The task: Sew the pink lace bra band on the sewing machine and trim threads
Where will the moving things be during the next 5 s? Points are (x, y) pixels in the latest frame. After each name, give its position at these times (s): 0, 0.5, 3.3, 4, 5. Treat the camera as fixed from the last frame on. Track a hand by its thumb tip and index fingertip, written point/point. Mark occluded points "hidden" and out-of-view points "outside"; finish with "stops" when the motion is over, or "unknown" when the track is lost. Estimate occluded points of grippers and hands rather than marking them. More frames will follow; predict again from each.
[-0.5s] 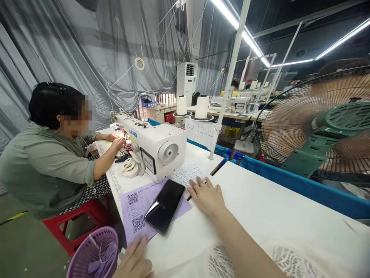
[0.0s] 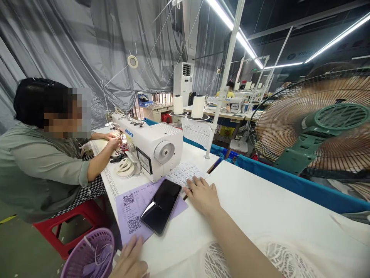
right hand: (185, 186)/(187, 180) (186, 172)/(188, 177) unknown

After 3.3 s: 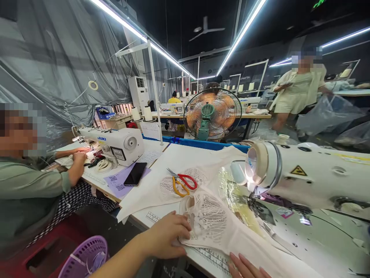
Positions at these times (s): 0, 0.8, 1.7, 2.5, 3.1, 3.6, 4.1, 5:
pink lace bra with straps: (217, 224) (220, 222) (225, 216) (224, 224) (231, 223) (234, 225) (226, 222) (222, 223)
left hand: (185, 258)/(192, 244) (225, 273)/(223, 254) (232, 275)/(222, 238) outside/(222, 252) (216, 249)/(225, 247) (212, 247)/(226, 249) (192, 239)/(211, 242) (192, 239)/(211, 244)

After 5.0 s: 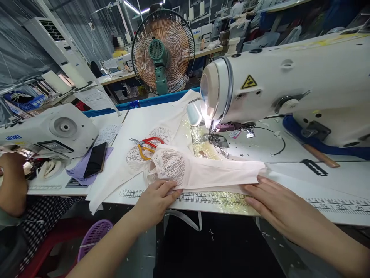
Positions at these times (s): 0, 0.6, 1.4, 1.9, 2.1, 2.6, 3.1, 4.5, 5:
left hand: (165, 197)/(182, 192) (157, 190)/(181, 189) (167, 195)/(182, 191) stops
right hand: (247, 199)/(239, 191) (261, 183)/(256, 185) (259, 188)/(265, 196) (257, 190)/(265, 198) (255, 186)/(266, 195) (262, 186)/(262, 189) (266, 185)/(266, 188) (194, 199)/(186, 197) (195, 205)/(186, 199)

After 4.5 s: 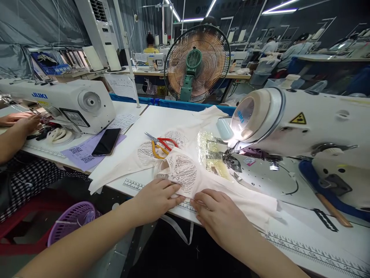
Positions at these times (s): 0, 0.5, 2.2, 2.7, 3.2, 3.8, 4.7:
right hand: (199, 210)/(191, 205) (199, 216)/(191, 206) (269, 216)/(270, 222) (269, 216)/(270, 222) (219, 223)/(218, 216) (195, 215)/(187, 202) (196, 214)/(187, 205)

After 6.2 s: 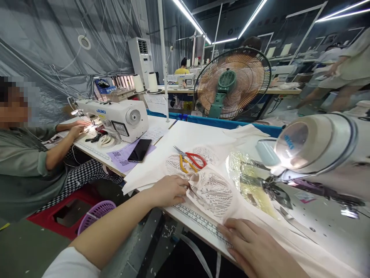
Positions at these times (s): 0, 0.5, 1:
pink lace bra with straps: (227, 201) (232, 204) (233, 205)
left hand: (185, 203)/(184, 200) (184, 202)/(186, 205) (193, 268)/(195, 261)
right hand: (232, 244)/(218, 231) (246, 242)/(222, 229) (235, 242)/(223, 234)

